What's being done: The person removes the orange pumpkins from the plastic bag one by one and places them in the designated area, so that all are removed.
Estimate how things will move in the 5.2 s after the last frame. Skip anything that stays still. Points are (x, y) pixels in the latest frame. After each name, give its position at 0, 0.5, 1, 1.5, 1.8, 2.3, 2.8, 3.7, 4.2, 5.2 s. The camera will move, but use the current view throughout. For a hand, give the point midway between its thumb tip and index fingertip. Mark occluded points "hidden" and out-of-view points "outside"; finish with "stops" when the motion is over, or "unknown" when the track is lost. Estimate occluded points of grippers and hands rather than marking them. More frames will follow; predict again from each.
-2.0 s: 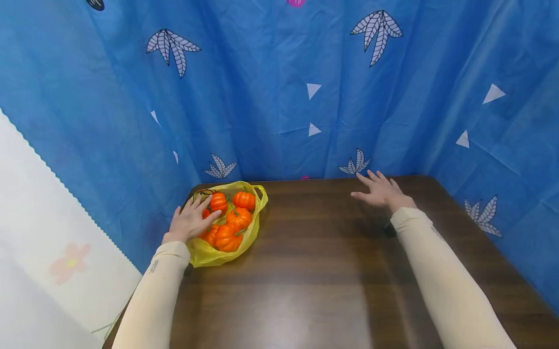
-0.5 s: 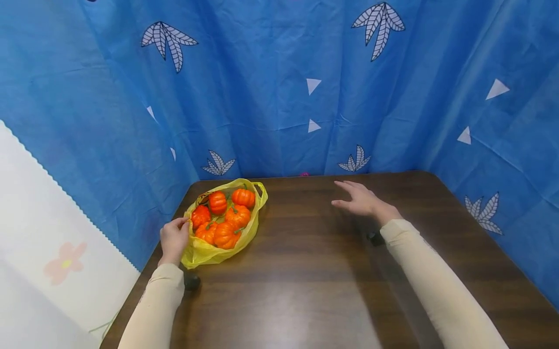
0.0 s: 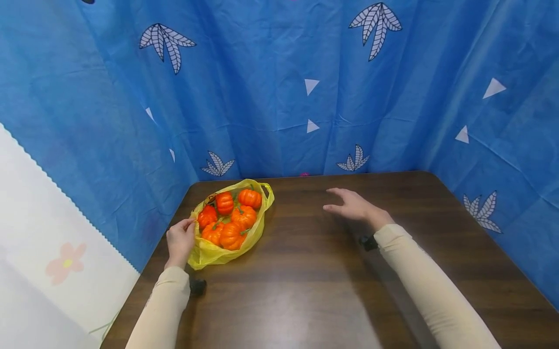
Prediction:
yellow plastic bag: (230, 223) (234, 223) (235, 223) (237, 223) (240, 224) stops
small orange pumpkin: (232, 237) (239, 236) (250, 235) stops
left hand: (190, 222) (196, 224) (198, 224) (200, 225) (202, 225) (202, 228) stops
right hand: (327, 199) (310, 205) (298, 211) (287, 220) (279, 222) (268, 224) (260, 227) (254, 233) (256, 235) (255, 240)

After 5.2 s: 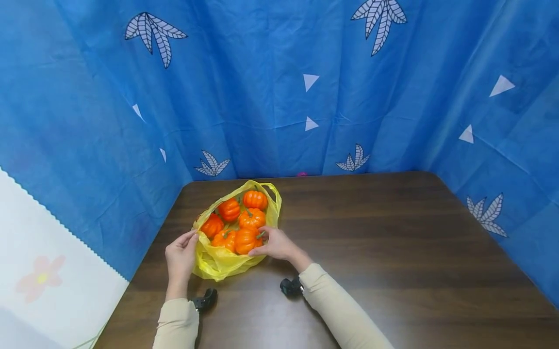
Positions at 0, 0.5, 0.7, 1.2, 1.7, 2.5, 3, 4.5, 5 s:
small orange pumpkin: (249, 241) (250, 241) (251, 238) (254, 233) (264, 224) (297, 206) (311, 204) (316, 214) (317, 216)
right hand: (251, 244) (253, 243) (253, 241) (257, 234) (266, 225) (302, 207) (317, 202) (321, 210) (321, 212)

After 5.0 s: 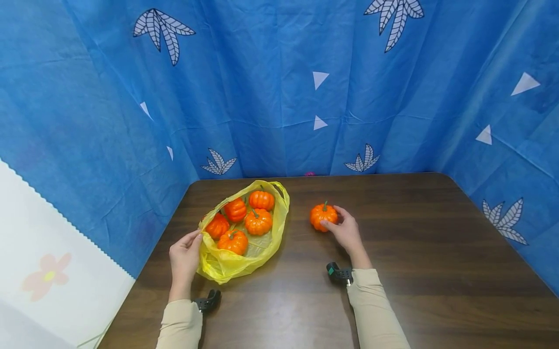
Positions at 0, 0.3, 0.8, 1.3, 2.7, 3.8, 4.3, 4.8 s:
right hand: (329, 214) (329, 214) (330, 213) (333, 208) (268, 219) (261, 222) stops

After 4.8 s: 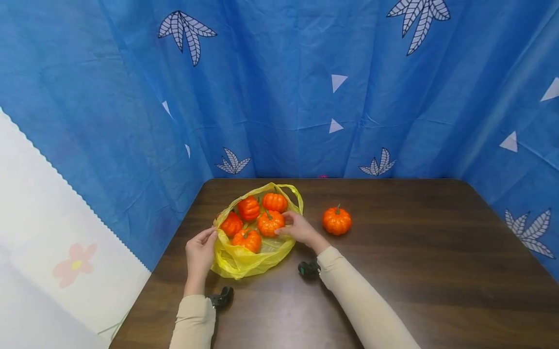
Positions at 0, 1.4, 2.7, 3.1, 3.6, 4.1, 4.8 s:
small orange pumpkin: (271, 224) (273, 226) (285, 223) (294, 215) (313, 204) (324, 202) (345, 203)
right hand: (277, 224) (280, 227) (292, 225) (302, 218) (321, 207) (334, 205) (356, 206)

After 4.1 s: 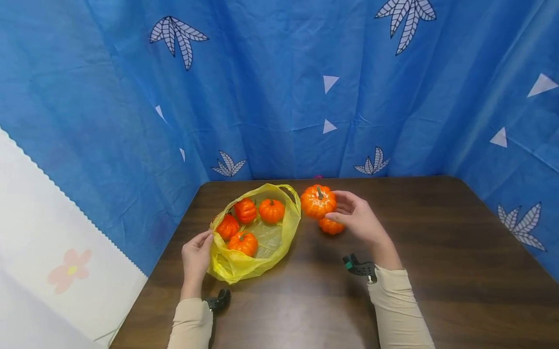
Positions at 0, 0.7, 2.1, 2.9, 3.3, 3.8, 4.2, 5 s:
small orange pumpkin: (318, 202) (338, 202) (356, 209) (365, 213) (364, 216) (363, 218) stops
right hand: (328, 204) (349, 205) (368, 210) (376, 215) (375, 218) (374, 219) stops

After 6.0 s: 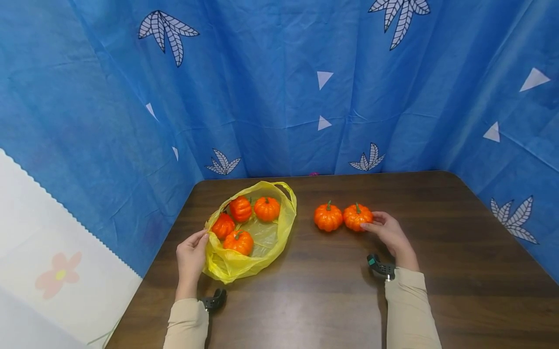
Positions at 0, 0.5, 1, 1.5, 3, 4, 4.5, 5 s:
right hand: (368, 219) (368, 219) (371, 215) (377, 208) (331, 202) (281, 218) (274, 208) (275, 209)

